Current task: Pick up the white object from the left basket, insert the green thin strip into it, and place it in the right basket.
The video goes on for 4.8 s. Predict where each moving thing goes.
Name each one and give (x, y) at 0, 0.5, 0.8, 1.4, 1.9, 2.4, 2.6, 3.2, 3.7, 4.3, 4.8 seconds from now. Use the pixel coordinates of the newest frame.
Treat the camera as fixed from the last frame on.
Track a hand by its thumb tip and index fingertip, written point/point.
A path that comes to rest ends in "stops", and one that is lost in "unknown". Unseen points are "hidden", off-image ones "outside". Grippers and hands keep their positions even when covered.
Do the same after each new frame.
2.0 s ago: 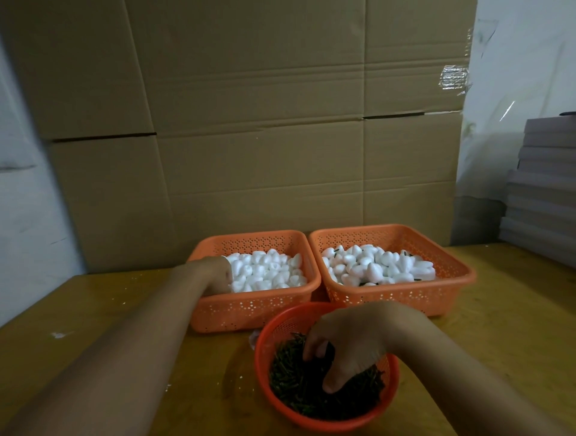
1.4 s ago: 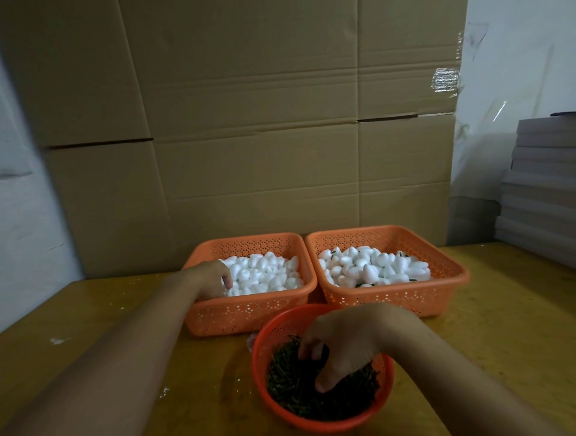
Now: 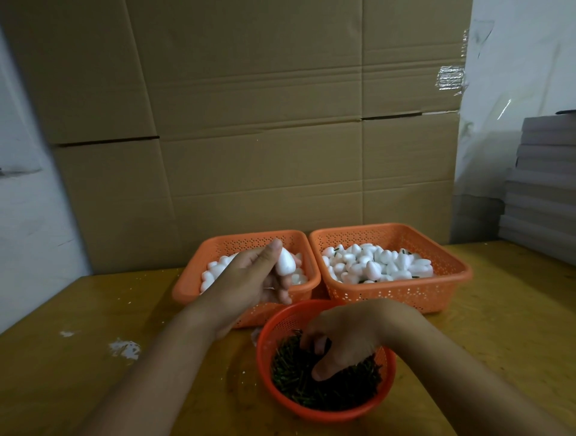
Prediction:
white foam egg: (285, 263) (278, 261) (270, 257) (284, 264) (286, 268) (286, 258) (288, 257) (289, 257) (289, 254) (284, 242) (281, 248)
left hand: (282, 242)/(291, 274) (273, 238)/(291, 267) (269, 239)/(283, 255) (279, 265)/(293, 256) (292, 284)/(294, 257) (293, 274)/(291, 245) (294, 272)/(293, 247) (295, 269)/(294, 247) (291, 263)/(292, 243) (282, 247)/(279, 235) (283, 251)/(281, 236)
right hand: (313, 374)/(298, 343) (319, 377)/(303, 354) (318, 355)/(310, 355) (317, 333)/(325, 344) (317, 332)/(308, 331) (316, 239)/(310, 235) (313, 235)/(308, 236) (305, 243)/(302, 249) (302, 244)/(299, 253) (298, 256)/(293, 262) (294, 261)/(292, 265)

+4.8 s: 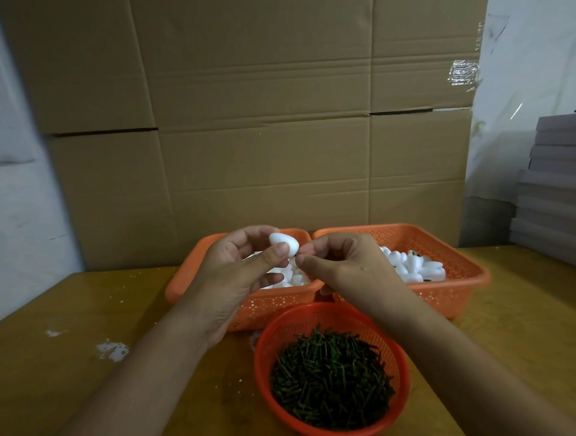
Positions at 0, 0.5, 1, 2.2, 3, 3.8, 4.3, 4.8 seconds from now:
white foam egg: (284, 244) (284, 245) (285, 241) (284, 246) (377, 237) hidden hidden hidden
left hand: (288, 246)/(284, 231) (287, 251)/(286, 231) (291, 242)/(287, 226) (274, 244)/(281, 239) (248, 242)/(254, 233) (220, 256)/(231, 242) (240, 282)/(239, 268) (235, 270)/(232, 268)
right hand: (298, 258)/(296, 263) (302, 256)/(295, 268) (299, 253)/(296, 261) (298, 253)/(297, 261) (388, 236)/(392, 258) (326, 347)/(312, 328) (311, 362)/(295, 334) (307, 354)/(294, 329)

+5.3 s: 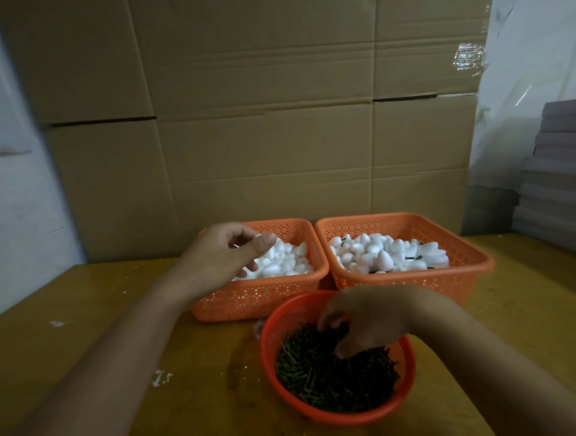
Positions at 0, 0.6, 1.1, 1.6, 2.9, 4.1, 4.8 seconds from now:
left hand: (273, 235)/(268, 246) (282, 264)/(285, 243) (282, 255)/(289, 242) (281, 253)/(290, 250) (288, 279)/(290, 248) (280, 257)/(286, 245) (282, 261)/(282, 248)
right hand: (331, 352)/(311, 326) (331, 333)/(319, 335) (326, 323)/(318, 331) (312, 323)/(304, 316) (322, 333)/(309, 328) (325, 318)/(312, 324) (310, 266)/(302, 262)

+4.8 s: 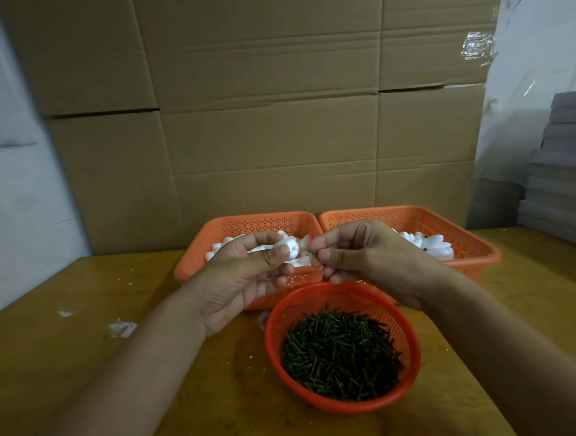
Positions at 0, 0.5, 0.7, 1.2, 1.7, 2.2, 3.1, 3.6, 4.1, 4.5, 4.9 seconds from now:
white foam egg: (288, 249) (288, 250) (286, 251) (288, 252) (292, 255) (297, 243) (295, 249) (294, 244) (294, 239) (381, 216) hidden
left hand: (288, 251)/(287, 239) (289, 260)/(289, 239) (289, 260)/(286, 237) (299, 266)/(294, 243) (303, 268)/(297, 247) (295, 259)/(293, 228) (294, 256)/(297, 236) (301, 256)/(299, 231) (295, 243)/(293, 229) (252, 234)/(260, 225) (247, 233)/(253, 225)
right hand: (316, 257)/(308, 253) (319, 254)/(309, 249) (316, 251)/(314, 255) (311, 248)/(317, 259) (306, 250)/(309, 261) (300, 262)/(299, 269) (289, 271)/(291, 279) (289, 265)/(293, 275) (294, 258)/(297, 269) (382, 219)/(386, 247) (389, 227)/(383, 242)

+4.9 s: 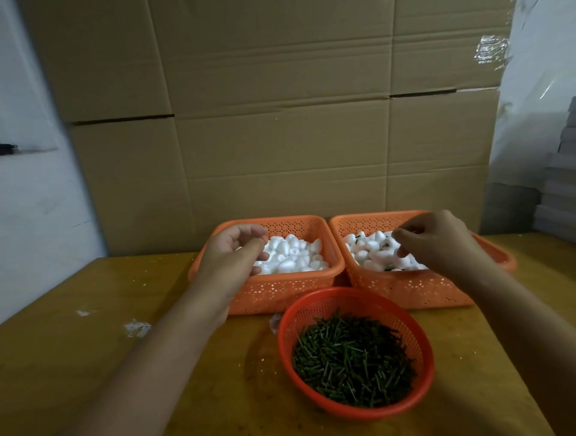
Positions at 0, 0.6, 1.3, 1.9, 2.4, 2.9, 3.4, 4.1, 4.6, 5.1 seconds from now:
white foam egg: hidden hidden (287, 239) (300, 244) (319, 250) (316, 253) (293, 247) (297, 248) (303, 251) (305, 253)
thin green stem: hidden hidden hidden hidden hidden hidden (326, 259) (333, 239) (322, 243) (319, 246)
left hand: (260, 238)/(266, 230) (265, 271)/(269, 259) (297, 251)/(293, 223) (297, 224)/(322, 240) (328, 264)/(329, 237) (336, 262)/(327, 244) (302, 249)/(306, 232) (301, 259)/(303, 235) (323, 262)/(307, 238) (324, 264)/(308, 242)
right hand: (401, 233)/(395, 248) (339, 354)/(323, 338) (334, 341)/(319, 320) (332, 347)/(318, 323) (349, 354)/(328, 338) (340, 341)/(337, 341) (330, 272)/(319, 265) (345, 233)/(338, 233) (331, 236)/(331, 240) (323, 241)/(321, 246)

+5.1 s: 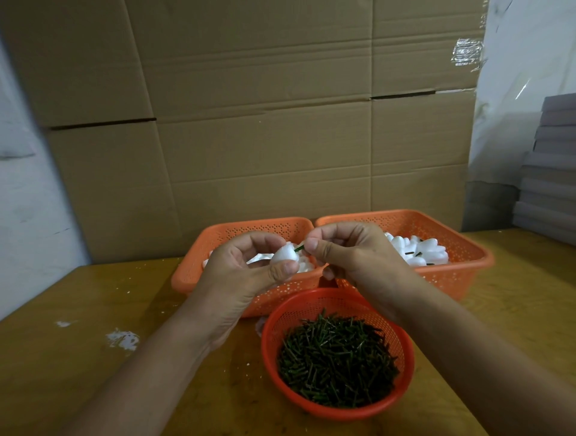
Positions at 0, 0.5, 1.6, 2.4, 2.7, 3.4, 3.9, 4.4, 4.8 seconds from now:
white foam egg: (285, 256) (282, 258) (286, 251) (280, 245) (280, 242) (301, 225) hidden hidden hidden
left hand: (303, 267)/(288, 244) (300, 267)/(289, 242) (295, 259)/(289, 235) (289, 251)/(287, 226) (294, 250)/(285, 228) (273, 227)/(271, 220) (237, 241)/(238, 230) (264, 250)/(272, 249) (280, 270)/(282, 262)
right hand: (304, 243)/(302, 248) (301, 249)/(298, 255) (287, 275)/(289, 284) (278, 269)/(283, 274) (279, 266)/(281, 280) (312, 240)/(313, 250) (384, 242)/(395, 261) (318, 363)/(301, 340) (325, 372)/(308, 346)

